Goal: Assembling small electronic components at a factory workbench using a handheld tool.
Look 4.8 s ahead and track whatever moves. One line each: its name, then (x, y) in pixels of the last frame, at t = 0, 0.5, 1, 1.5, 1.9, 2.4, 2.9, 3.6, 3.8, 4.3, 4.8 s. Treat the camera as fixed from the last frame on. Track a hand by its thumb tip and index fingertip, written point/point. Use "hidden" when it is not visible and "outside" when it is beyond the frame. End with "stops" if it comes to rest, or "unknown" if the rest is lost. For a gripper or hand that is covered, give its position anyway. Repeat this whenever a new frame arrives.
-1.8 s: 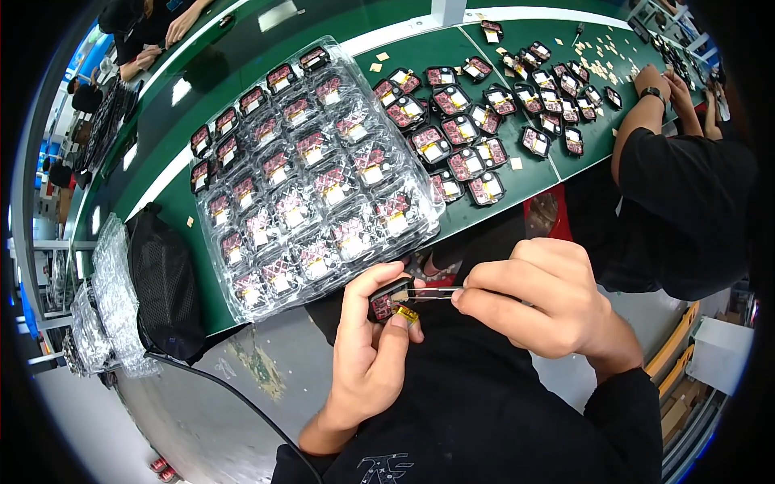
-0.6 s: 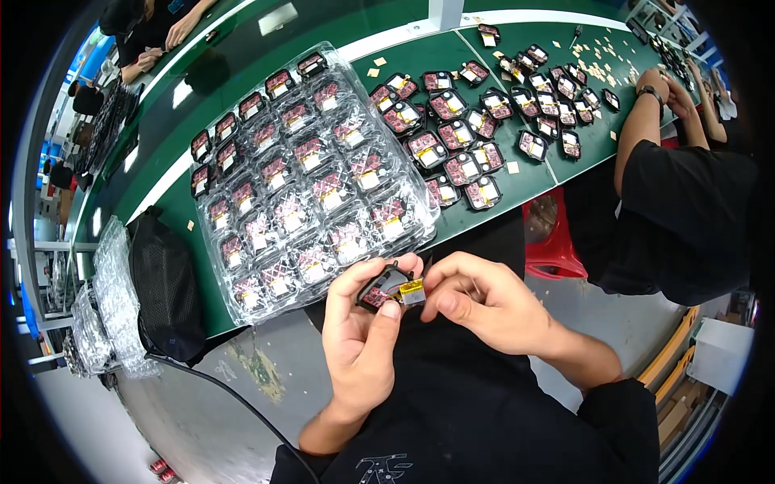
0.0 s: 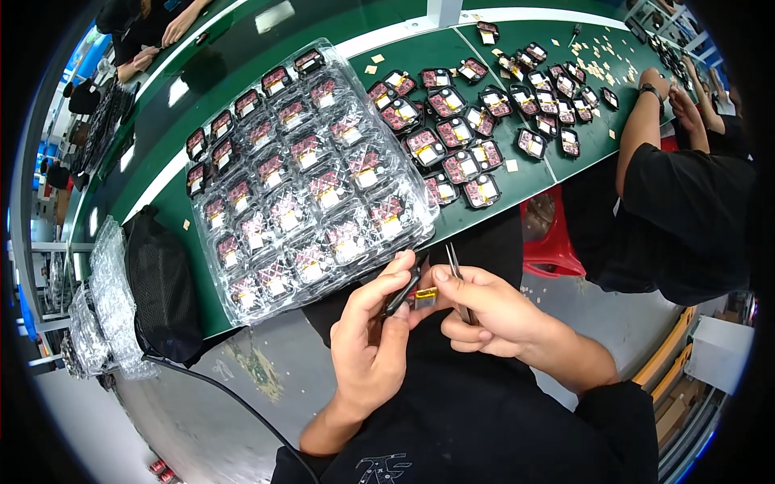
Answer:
metal tweezers: (457, 276) (484, 279) (473, 296) (462, 293) (468, 280) (469, 289) (464, 275) (450, 106) (426, 71) (470, 93) (500, 34)
black watch case with circuit board: (401, 293) (403, 289) (406, 284) (407, 286) (409, 283) (409, 287) (419, 286) (440, 121) (415, 89) (405, 81) (405, 81)
right hand: (435, 271)/(428, 292) (432, 303)/(423, 292) (445, 290)/(437, 275) (429, 289)/(426, 276) (421, 284)/(432, 262) (425, 287)/(434, 273) (424, 279)/(429, 252) (441, 112)/(452, 94) (425, 86)/(437, 73) (474, 103)/(478, 94) (501, 40)/(504, 35)

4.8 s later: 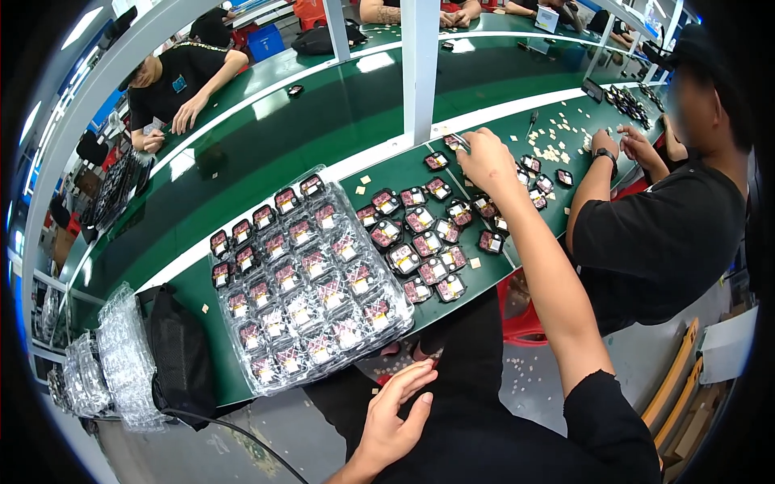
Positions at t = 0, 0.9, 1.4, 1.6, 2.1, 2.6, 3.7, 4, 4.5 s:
metal tweezers: (463, 143) (444, 389) (429, 381) (416, 350) (426, 379) (426, 382) (424, 386) (422, 383) (437, 383)
black watch case with circuit board: (455, 143) (394, 367) (403, 391) (404, 392) (399, 386) stops
left hand: (428, 397)/(426, 364) (378, 367)/(390, 329) (411, 390)/(412, 356) (408, 385)/(408, 359) (398, 376)/(397, 355) (399, 378)/(397, 357) (396, 378)/(394, 358) (397, 378)/(394, 357) (394, 379)/(388, 353)
right hand: (464, 149)/(467, 142) (430, 371)/(414, 364) (422, 377)/(406, 366) (424, 373)/(401, 343) (455, 383)/(447, 373) (452, 383)/(445, 373) (445, 383)/(439, 372) (451, 381)/(446, 375) (466, 377)/(449, 371)

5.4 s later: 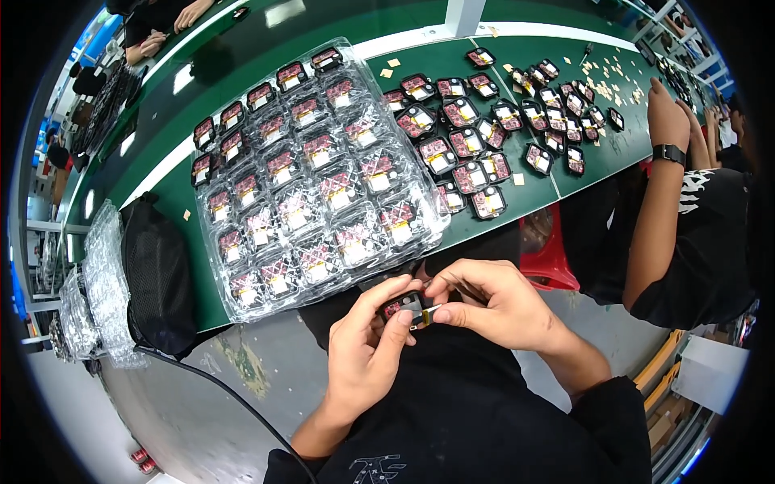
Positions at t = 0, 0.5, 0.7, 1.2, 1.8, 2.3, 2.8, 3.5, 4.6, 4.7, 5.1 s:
metal tweezers: (470, 294) (439, 315) (437, 315) (435, 309) (426, 316) (442, 284) (444, 293) (475, 138) (512, 69) (515, 68) (544, 49)
black watch case with circuit board: (404, 310) (414, 303) (412, 304) (405, 294) (408, 296) (417, 297) (424, 300) (443, 153) stops
black watch case with circuit board: (522, 81) (522, 81) (522, 81) (522, 81) (522, 81) (522, 81) (522, 81) (522, 81) (513, 86) (514, 84) (516, 62)
clear plastic tray: (314, 192) (314, 192) (314, 192) (314, 192) (314, 192) (314, 192) (314, 192) (319, 165) (310, 185) stops
left hand: (407, 312)/(404, 274) (414, 319)/(418, 274) (414, 320)/(417, 273) (401, 301)/(406, 269) (407, 308)/(409, 269) (408, 311)/(409, 266) (411, 307)/(411, 262) (403, 309)/(354, 247) (283, 305)/(283, 293) (284, 307)/(282, 295) (295, 309)/(287, 294)
right hand: (437, 308)/(435, 296) (441, 305)/(433, 295) (437, 307)/(429, 298) (442, 302)/(435, 291) (431, 306)/(421, 294) (417, 296)/(421, 267) (432, 297)/(425, 285) (452, 157)/(453, 134) (512, 77)/(517, 68) (514, 83)/(518, 72) (522, 60)/(527, 58)

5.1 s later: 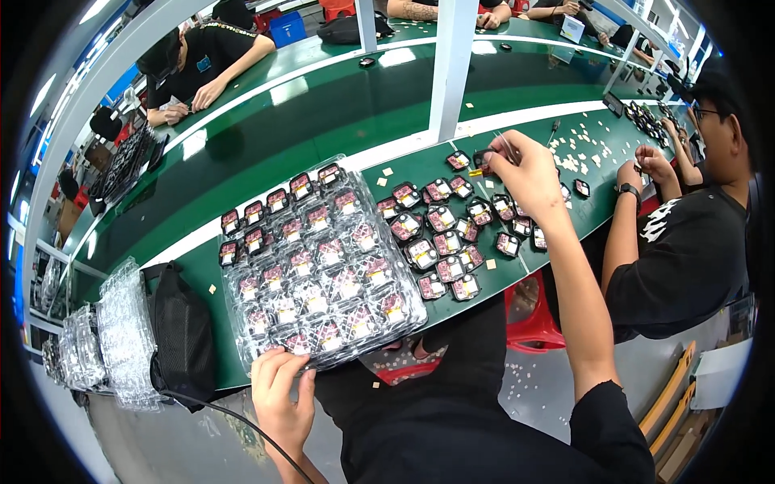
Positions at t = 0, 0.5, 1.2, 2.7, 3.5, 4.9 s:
metal tweezers: (506, 146) (476, 288) (423, 346) (419, 344) (416, 346) (440, 359)
black watch case with circuit board: (484, 161) (430, 312) (389, 348) (390, 353) stops
left hand: (308, 374)/(303, 362) (382, 370)/(363, 340) (394, 355)/(382, 329) (393, 360)/(386, 335) stops
right hand: (488, 160)/(493, 157) (439, 298)/(430, 285) (445, 355)/(429, 332) (453, 353)/(442, 340) (449, 353)/(440, 339) (470, 359)/(462, 348)

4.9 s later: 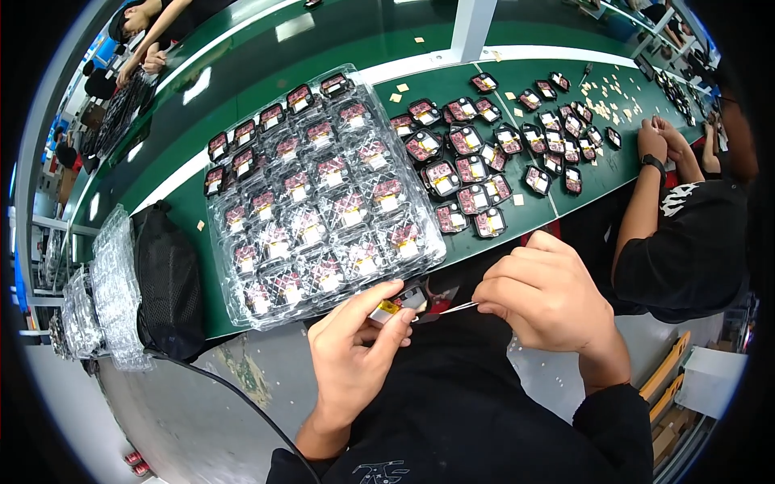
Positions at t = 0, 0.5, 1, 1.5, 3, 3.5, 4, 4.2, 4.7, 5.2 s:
metal tweezers: (460, 307) (438, 299) (452, 319) (442, 329) (477, 308) (450, 292) (466, 297) (467, 298) (459, 315) (484, 304)
black watch case with circuit board: (403, 302) (401, 297) (393, 297) (388, 296) (422, 299) (421, 301) (431, 300) (429, 302) (425, 322) (431, 317)
left hand: (402, 312)/(393, 280) (400, 314)/(393, 277) (392, 310)/(385, 275) (387, 307)/(359, 258) (419, 312)/(409, 279) (413, 316)/(408, 291) (427, 313)/(421, 286) (428, 311)/(421, 287) (424, 324)/(418, 307) (422, 322)/(422, 292)
right hand: (494, 311)/(487, 296) (466, 308)/(447, 283) (449, 332)/(460, 295) (444, 335)/(456, 318) (449, 300)/(441, 290) (431, 301)/(437, 280) (445, 305)/(440, 282) (443, 303)/(437, 285) (439, 327)/(431, 306) (452, 312)/(438, 287)

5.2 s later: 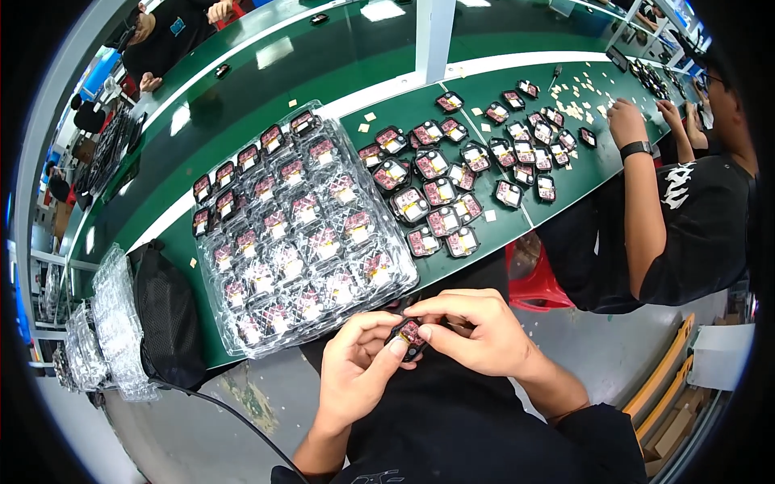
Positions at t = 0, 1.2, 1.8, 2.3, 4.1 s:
metal tweezers: (458, 322) (418, 329) (418, 313) (410, 321) (442, 293)
black watch case with circuit board: (408, 338) (391, 341) (387, 335) (395, 340) (256, 236)
left hand: (400, 343)/(398, 315) (409, 369)/(375, 312) (400, 364)/(370, 307) (406, 365)/(380, 309) (274, 250)/(244, 238)
right hand: (428, 332)/(412, 309) (431, 337)/(424, 317) (430, 325)/(427, 305) (437, 330)/(427, 316) (450, 298)/(450, 282)

